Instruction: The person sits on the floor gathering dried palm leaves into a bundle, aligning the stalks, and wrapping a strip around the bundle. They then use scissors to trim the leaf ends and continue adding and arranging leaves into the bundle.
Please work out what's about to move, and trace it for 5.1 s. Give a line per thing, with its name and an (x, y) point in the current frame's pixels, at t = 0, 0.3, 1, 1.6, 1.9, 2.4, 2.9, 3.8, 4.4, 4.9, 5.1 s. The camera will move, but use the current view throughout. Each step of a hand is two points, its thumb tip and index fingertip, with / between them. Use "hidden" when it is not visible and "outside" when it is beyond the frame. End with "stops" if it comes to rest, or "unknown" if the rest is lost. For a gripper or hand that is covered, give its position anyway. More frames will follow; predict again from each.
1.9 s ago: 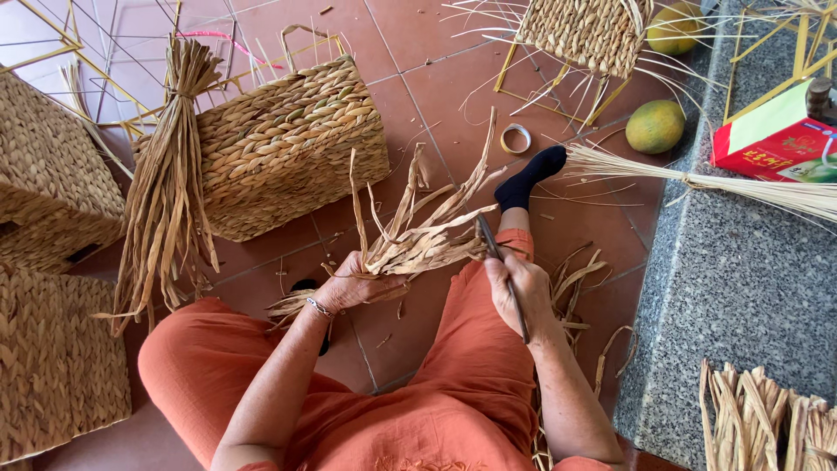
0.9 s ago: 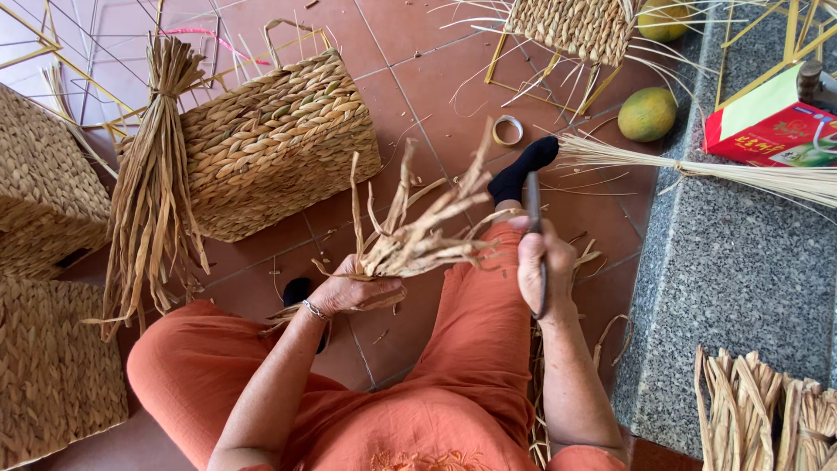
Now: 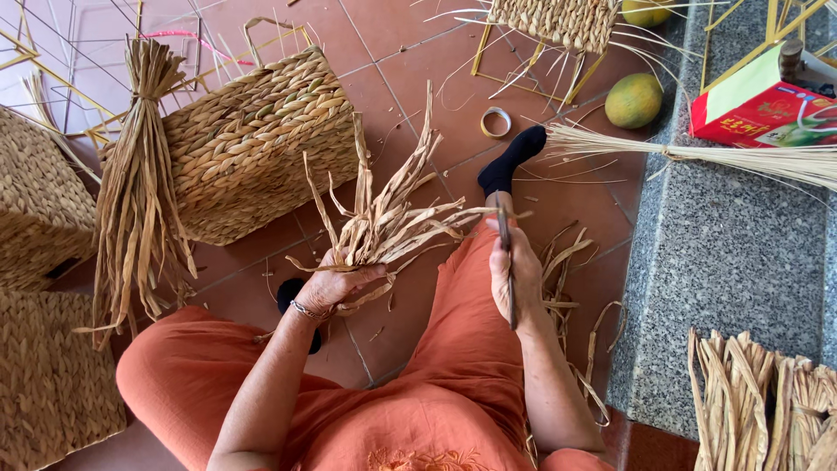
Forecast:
tied bundle of dried palm leaves: (360, 249) (356, 252) (366, 254) (378, 246) (379, 250) (384, 243) (384, 251) (388, 256) (389, 257) (384, 257) (383, 259)
dark metal scissors: (507, 259) (525, 247) (469, 259) (466, 252) (473, 249) (472, 257) (480, 251) (523, 250) (490, 261) (500, 264) (504, 265)
left hand: (382, 271)/(380, 256) (379, 271)/(367, 276) (392, 266)/(377, 278) (400, 268)/(400, 254) (403, 270)/(402, 263) (401, 261)/(399, 252) (398, 260)/(391, 251) (393, 257)/(395, 239) (409, 266)/(395, 249) (392, 262)/(392, 241) (390, 259)/(395, 235)
right hand: (496, 251)/(492, 227) (530, 237)/(501, 235) (479, 249)/(447, 250) (449, 242)/(447, 225) (460, 240)/(452, 234) (454, 255)/(462, 227) (469, 241)/(467, 237) (505, 249)/(507, 231) (469, 268)/(497, 240) (475, 259)/(496, 236) (479, 256)/(489, 238)

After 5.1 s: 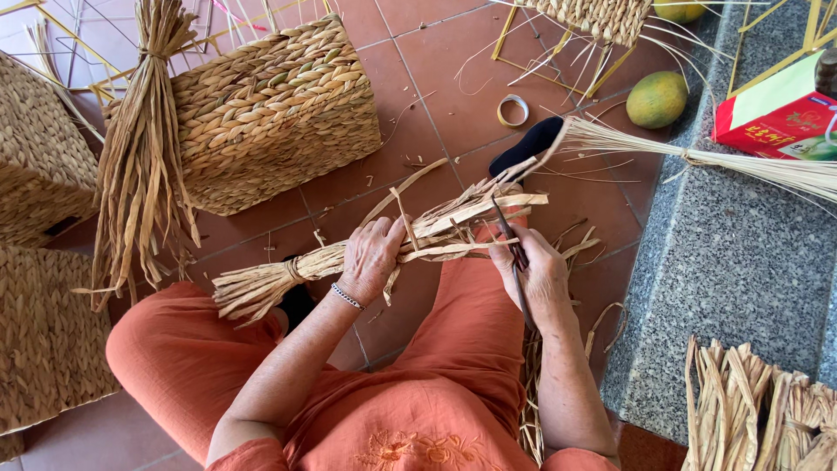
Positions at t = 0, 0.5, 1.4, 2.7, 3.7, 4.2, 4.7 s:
tied bundle of dried palm leaves: (390, 243) (384, 230) (400, 228) (404, 239) (383, 239) (371, 239) (379, 245)
dark metal scissors: (515, 259) (543, 264) (490, 293) (568, 240) (540, 243) (540, 246) (519, 251)
left hand: (397, 244)/(404, 220) (393, 234)/(393, 201) (404, 231)/(408, 204) (407, 251)/(414, 248) (388, 257)/(385, 259) (386, 253)/(379, 252) (391, 261)/(387, 255)
right hand: (491, 248)/(502, 231) (520, 267)/(546, 245) (511, 291)/(464, 285) (589, 227)/(543, 228) (530, 231)/(531, 228) (533, 238)/(523, 226) (512, 237)/(499, 225)

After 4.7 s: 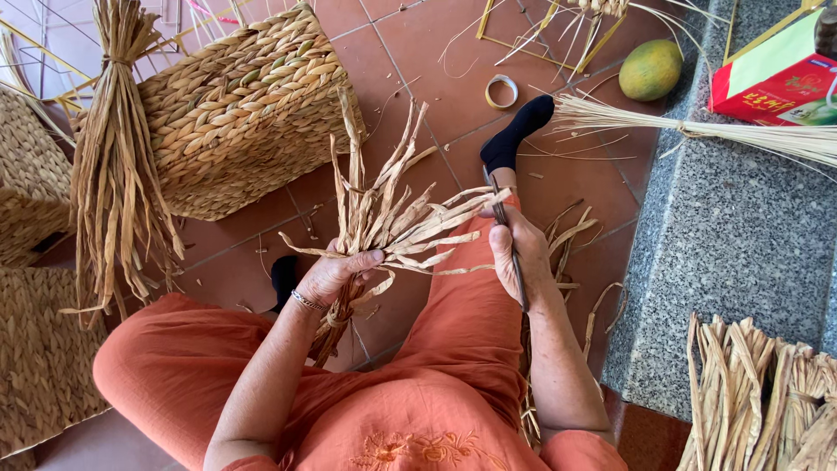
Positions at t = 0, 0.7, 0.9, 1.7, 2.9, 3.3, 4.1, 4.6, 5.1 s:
tied bundle of dried palm leaves: (366, 241) (360, 235) (359, 238) (359, 239) (343, 234) (348, 233) (349, 235) (355, 239) (360, 245)
dark metal scissors: (507, 239) (499, 249) (482, 268) (477, 264) (507, 263) (464, 276) (466, 253) (470, 266) (475, 250)
left hand: (378, 256)/(375, 250) (372, 242)/(373, 244) (374, 249)/(376, 245) (371, 242)/(372, 250) (364, 233)/(364, 230) (369, 237)/(367, 233) (367, 229)/(372, 242) (388, 244)/(380, 244) (391, 260)/(382, 261)
right hand: (498, 226)/(486, 213) (490, 240)/(477, 230) (471, 257)/(454, 250) (479, 258)/(456, 256) (519, 253)/(490, 243) (455, 270)/(446, 257) (463, 230)/(442, 245) (467, 258)/(443, 254) (461, 234)/(457, 231)

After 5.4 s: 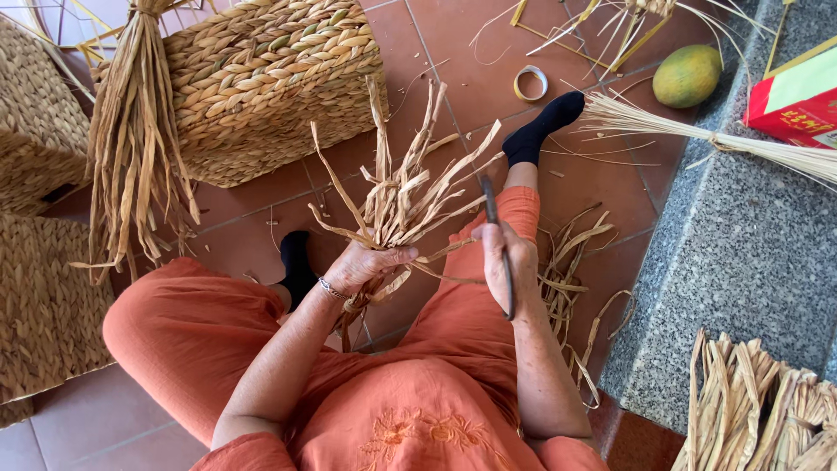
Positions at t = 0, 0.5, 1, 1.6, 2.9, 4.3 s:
tied bundle of dried palm leaves: (386, 235) (387, 228) (389, 228) (394, 232) (402, 229) (403, 226)
dark metal scissors: (497, 242) (484, 261) (491, 252) (488, 253) (451, 273) (454, 266)
left hand: (414, 253)/(406, 247) (418, 243)/(410, 240) (416, 243)/(412, 238) (418, 250)/(418, 241) (405, 228)/(415, 225) (408, 226)/(415, 221)
right hand: (493, 225)/(479, 232) (468, 256)/(468, 233) (484, 244)/(474, 241) (471, 239)/(478, 224) (441, 269)/(431, 261) (436, 256)/(447, 257)

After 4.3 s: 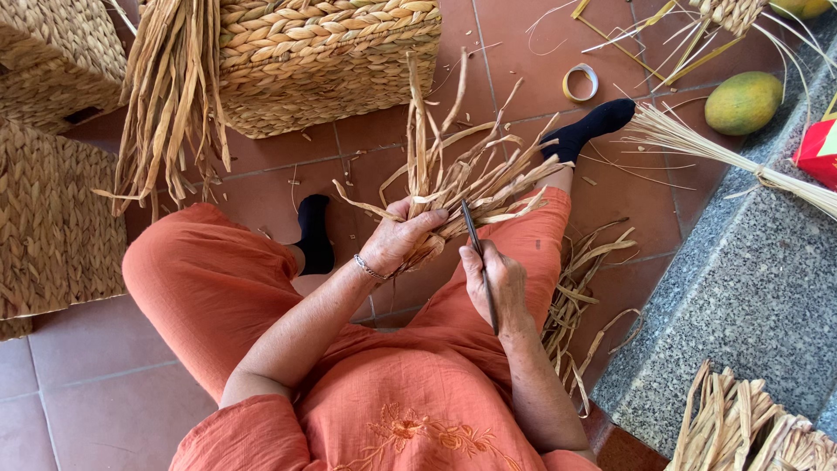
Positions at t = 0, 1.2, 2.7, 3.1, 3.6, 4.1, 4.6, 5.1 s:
dark metal scissors: (480, 262) (483, 261) (480, 254) (477, 252) (482, 241) (475, 247) (479, 249) (532, 247)
left hand: (441, 213)/(448, 210) (444, 221)/(449, 216) (438, 218)/(448, 213) (434, 212)/(441, 216) (430, 215)/(438, 201) (435, 216)/(439, 210) (434, 221)/(437, 215) (424, 200)/(427, 195)
right hand: (465, 249)/(473, 251) (484, 241)/(461, 251) (462, 233)/(476, 234) (458, 233)/(474, 238) (467, 223)/(472, 233) (450, 236)/(481, 236) (461, 226)/(477, 234) (527, 234)/(509, 221)

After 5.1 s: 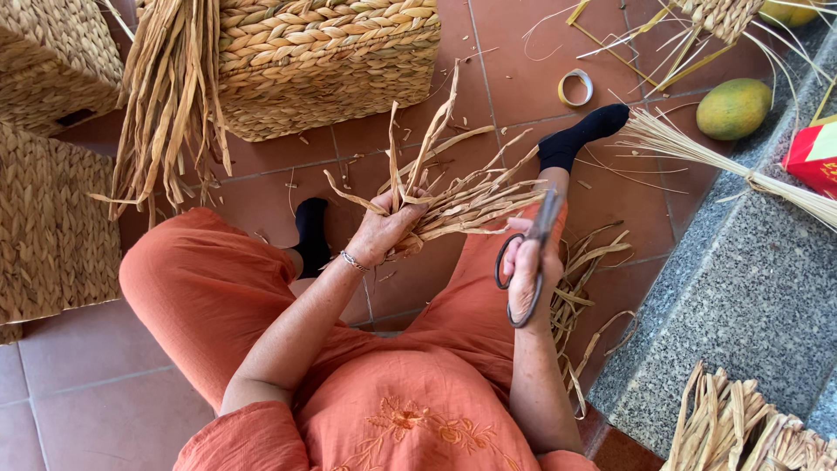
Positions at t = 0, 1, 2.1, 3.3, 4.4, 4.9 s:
tied bundle of dried palm leaves: (425, 216) (462, 214) (488, 242) (316, 219) (351, 144) (312, 173)
dark metal scissors: (531, 251) (530, 284) (617, 287) (485, 251) (515, 241) (600, 395)
left hand: (423, 205)/(426, 199) (447, 215)/(452, 201) (479, 247)/(486, 232) (255, 204)/(274, 209) (331, 181)/(321, 146) unknown
right hand: (527, 239)/(509, 226) (510, 270)/(532, 257) (599, 261)/(623, 245) (481, 224)/(481, 219) (512, 216)/(512, 212) (584, 367)/(589, 370)

